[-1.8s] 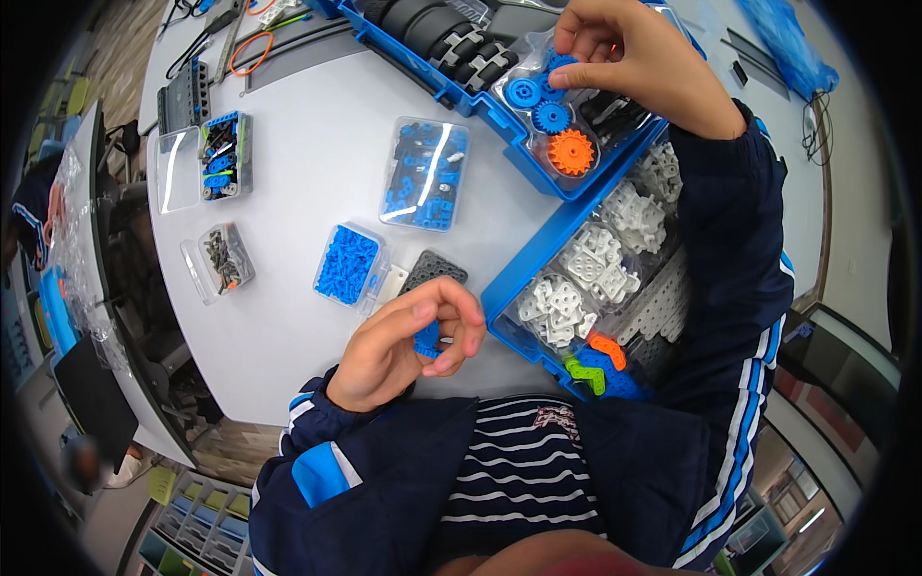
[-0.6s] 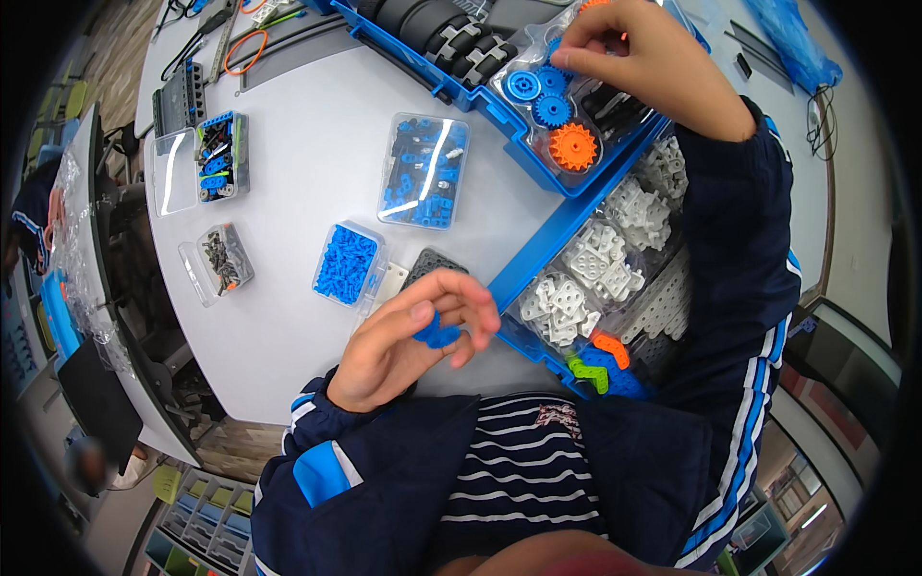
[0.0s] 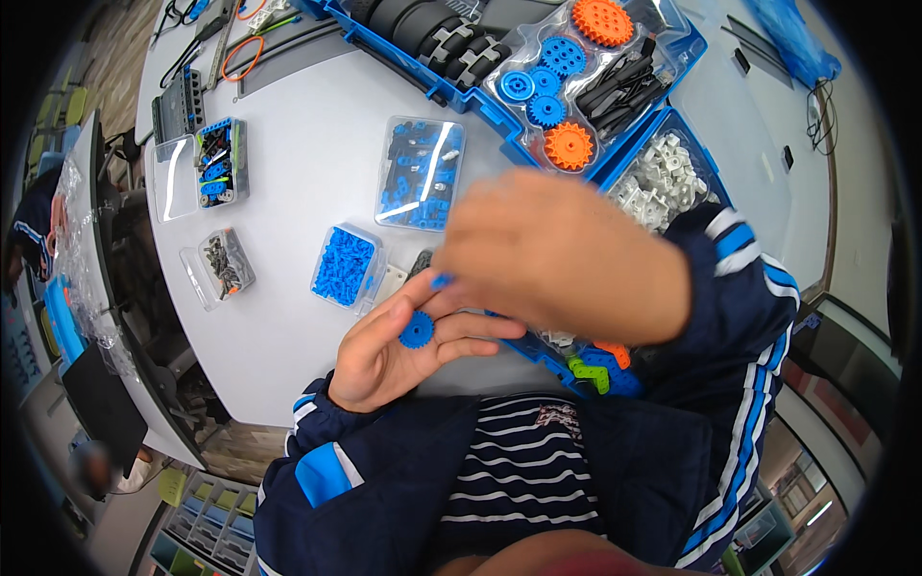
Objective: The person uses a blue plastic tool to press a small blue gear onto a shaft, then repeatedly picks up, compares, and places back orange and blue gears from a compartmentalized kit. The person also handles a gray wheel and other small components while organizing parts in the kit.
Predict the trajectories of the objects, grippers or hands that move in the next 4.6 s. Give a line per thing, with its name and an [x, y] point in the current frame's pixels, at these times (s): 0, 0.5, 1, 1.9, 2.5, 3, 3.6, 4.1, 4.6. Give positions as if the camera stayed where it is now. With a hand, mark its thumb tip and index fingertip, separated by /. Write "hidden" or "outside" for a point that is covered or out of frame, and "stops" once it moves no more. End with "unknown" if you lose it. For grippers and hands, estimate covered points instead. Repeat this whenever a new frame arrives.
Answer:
small blue gear: [441, 281] [549, 77] stops
small blue gear: [416, 330] [424, 334] [423, 333] [423, 330] [423, 324] [414, 344] [536, 85] stops
left hand: [396, 293]/[476, 261] [421, 300]/[472, 311] [411, 306]/[475, 316] [408, 306]/[474, 318] [378, 275]/[479, 267] [329, 307]/[442, 245] [359, 305]/[469, 244] [381, 314]/[487, 265] [383, 311]/[492, 283]
right hand: [467, 288]/[451, 261] [560, 61]/[558, 51] [562, 70]/[564, 60] [553, 79]/[567, 69] [550, 89]/[554, 50] [444, 351]/[443, 338] [545, 107]/[532, 63] [557, 95]/[545, 54] [552, 98]/[537, 70]

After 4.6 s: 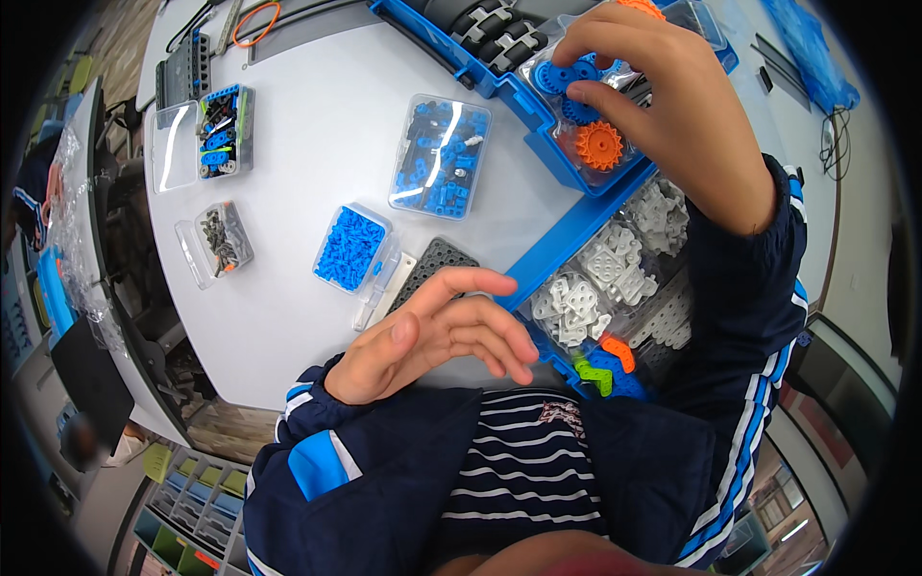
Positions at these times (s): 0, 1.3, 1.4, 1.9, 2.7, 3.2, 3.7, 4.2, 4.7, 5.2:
small blue gear: [576, 73] [554, 74] [553, 76] [553, 76] hidden hidden hidden hidden hidden hidden
clear box of blue pins: [350, 248] [350, 248] [350, 248] [350, 248] [350, 248] [348, 212] [318, 199] [320, 209] [315, 226] [315, 226]
gray wheel with black tire: hidden hidden hidden hidden [388, 394] [388, 394] [382, 386] [375, 357] [375, 358] [378, 365]
left hand: [399, 303]/[508, 277] [412, 302]/[512, 297] [415, 303]/[512, 299] [421, 391]/[517, 347] [389, 456]/[337, 422] [338, 203]/[319, 159] [327, 217]/[309, 193] [328, 237]/[311, 207] [139, 35]/[135, 2] outside
right hand: [589, 93]/[577, 63] [595, 94]/[570, 54] [598, 95]/[574, 52] [766, 64]/[764, 13] [601, 405]/[605, 382] [499, 436]/[498, 424] [407, 387]/[393, 358] [402, 357]/[386, 322] [404, 359]/[387, 326] [401, 363]/[392, 331]

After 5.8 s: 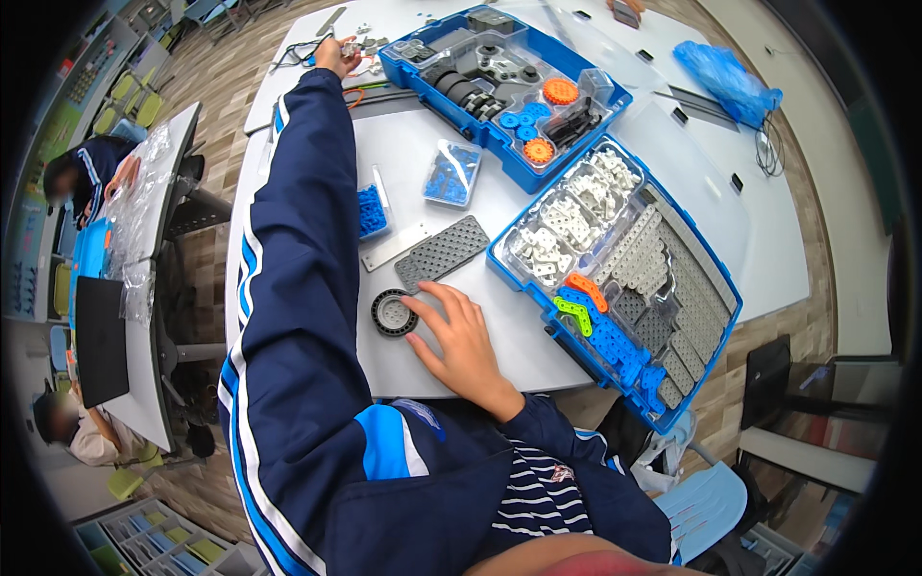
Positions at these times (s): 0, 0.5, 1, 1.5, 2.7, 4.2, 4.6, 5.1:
small white connector pieces: [349, 50] [410, 64] [501, 95] [615, 157] [583, 186] [586, 168] hidden hidden
left hand: [336, 42]/[355, 37] [367, 65]/[365, 62] [321, 11]/[330, 12] [622, 144]/[627, 152] [582, 180]/[592, 182] [577, 176]/[592, 161] [584, 160]/[590, 151] [597, 171]/[603, 166]

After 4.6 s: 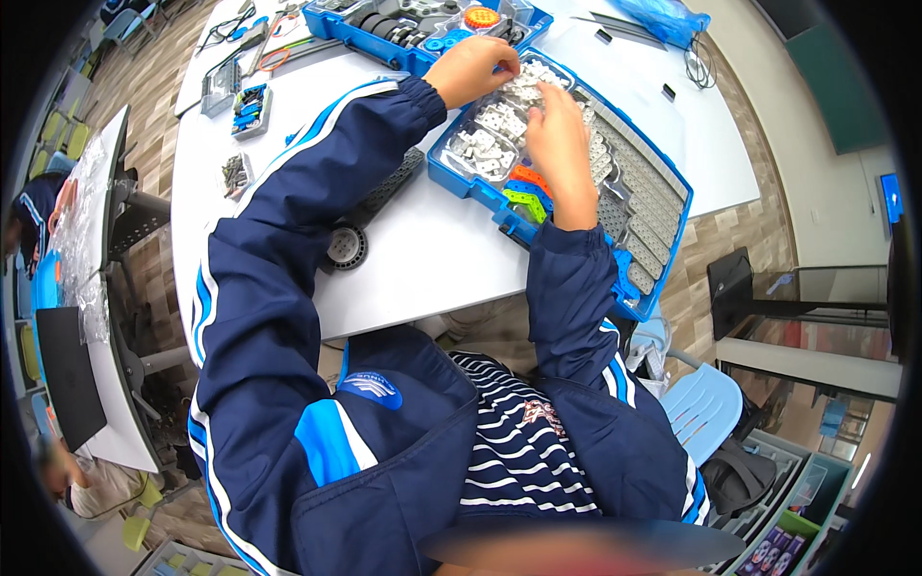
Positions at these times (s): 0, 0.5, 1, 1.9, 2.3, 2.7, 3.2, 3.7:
orange rubber band: [272, 59] [272, 59] hidden hidden hidden hidden [164, 138] [234, 112]
left hand: [511, 73]/[517, 64] [526, 81]/[531, 77] [293, 34]/[288, 27] [298, 30]/[291, 32] [293, 25]/[290, 22] outside [184, 95]/[184, 94] [262, 85]/[256, 81]
right hand: [534, 110]/[540, 87] [540, 111]/[542, 88] [532, 114]/[536, 93] [528, 132]/[536, 105] [527, 130]/[535, 101] [531, 107]/[538, 85] [301, 87]/[294, 68] [284, 78]/[285, 71]

